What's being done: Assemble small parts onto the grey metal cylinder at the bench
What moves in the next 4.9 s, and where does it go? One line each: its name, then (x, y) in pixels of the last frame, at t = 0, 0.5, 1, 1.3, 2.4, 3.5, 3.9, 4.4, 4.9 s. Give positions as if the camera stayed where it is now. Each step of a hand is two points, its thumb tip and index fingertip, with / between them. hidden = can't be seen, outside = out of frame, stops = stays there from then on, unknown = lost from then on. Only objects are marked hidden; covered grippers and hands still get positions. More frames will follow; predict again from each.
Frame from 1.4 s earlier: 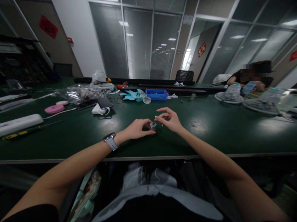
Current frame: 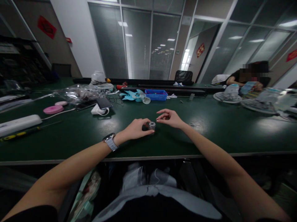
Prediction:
right hand: (158, 122)/(157, 114) (152, 124)/(152, 117) (153, 125)/(152, 117) (155, 119)/(155, 111) (153, 124)/(152, 118) (152, 125)/(151, 118) (156, 119)/(157, 113) (160, 127)/(157, 120) (153, 124)/(152, 117)

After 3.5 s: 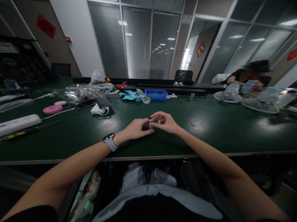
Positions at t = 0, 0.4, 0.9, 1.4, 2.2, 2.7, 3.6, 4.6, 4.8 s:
tiny metal part: hidden (155, 117) (158, 125) (156, 123) (153, 118) (154, 116) hidden hidden (151, 119)
right hand: (152, 125)/(151, 117) (156, 118)/(157, 112) (159, 126)/(156, 120) (152, 124)/(152, 117) (153, 119)/(154, 114) (156, 118)/(157, 112) (153, 123)/(152, 115) (153, 126)/(152, 118) (154, 120)/(154, 114)

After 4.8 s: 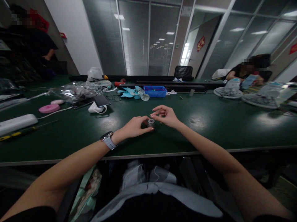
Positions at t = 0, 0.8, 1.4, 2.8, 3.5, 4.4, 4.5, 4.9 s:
tiny metal part: (150, 116) (156, 121) hidden hidden (158, 117) hidden hidden hidden
right hand: (153, 117)/(153, 111) (157, 122)/(155, 117) (152, 120)/(151, 115) (150, 122)/(150, 115) (159, 118)/(158, 112) (151, 119)/(151, 115) stops

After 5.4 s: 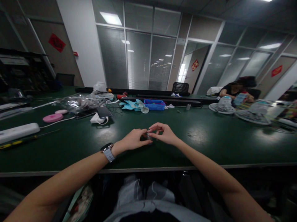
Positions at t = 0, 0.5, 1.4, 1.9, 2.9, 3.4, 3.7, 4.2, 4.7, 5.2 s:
tiny metal part: hidden (156, 132) (159, 123) (161, 117) (153, 126) (152, 128) hidden hidden hidden hidden
left hand: (152, 142)/(150, 137) (152, 142)/(150, 136) (153, 143)/(151, 137) (153, 142)/(150, 137) (148, 129)/(145, 125) (150, 130)/(146, 124) (152, 135)/(151, 128) (150, 133)/(150, 130) (139, 134)/(144, 131) (137, 134)/(141, 130)
right hand: (150, 135)/(149, 129) (156, 133)/(156, 129) (151, 134)/(151, 128) (161, 118)/(160, 121) (156, 127)/(153, 127) (156, 130)/(153, 128) (155, 134)/(151, 130) (151, 142)/(148, 133) stops

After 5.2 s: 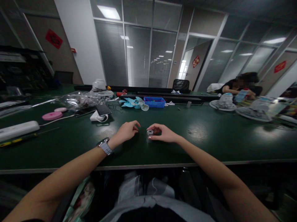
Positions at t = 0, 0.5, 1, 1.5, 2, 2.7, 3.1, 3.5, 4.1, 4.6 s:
left hand: (137, 132)/(140, 128) (148, 126)/(146, 121) (151, 129)/(150, 125) (151, 128)/(148, 123) (151, 128)/(151, 124) (151, 132)/(150, 125) (145, 125)/(143, 122) (138, 133)/(140, 127) (147, 126)/(146, 121) (151, 129)/(150, 126)

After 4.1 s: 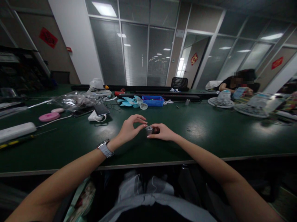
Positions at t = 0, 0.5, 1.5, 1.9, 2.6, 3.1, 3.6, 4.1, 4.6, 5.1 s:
tiny metal part: (147, 125) hidden hidden hidden hidden hidden hidden (142, 129) (144, 129) hidden
left hand: (146, 125)/(145, 120) (151, 128)/(149, 125) (149, 127)/(150, 122) (150, 128)/(148, 123) (149, 128)/(144, 124) (150, 128)/(146, 123) (149, 126)/(144, 122) (142, 129)/(138, 127) (144, 129)/(141, 125) (149, 126)/(145, 123)

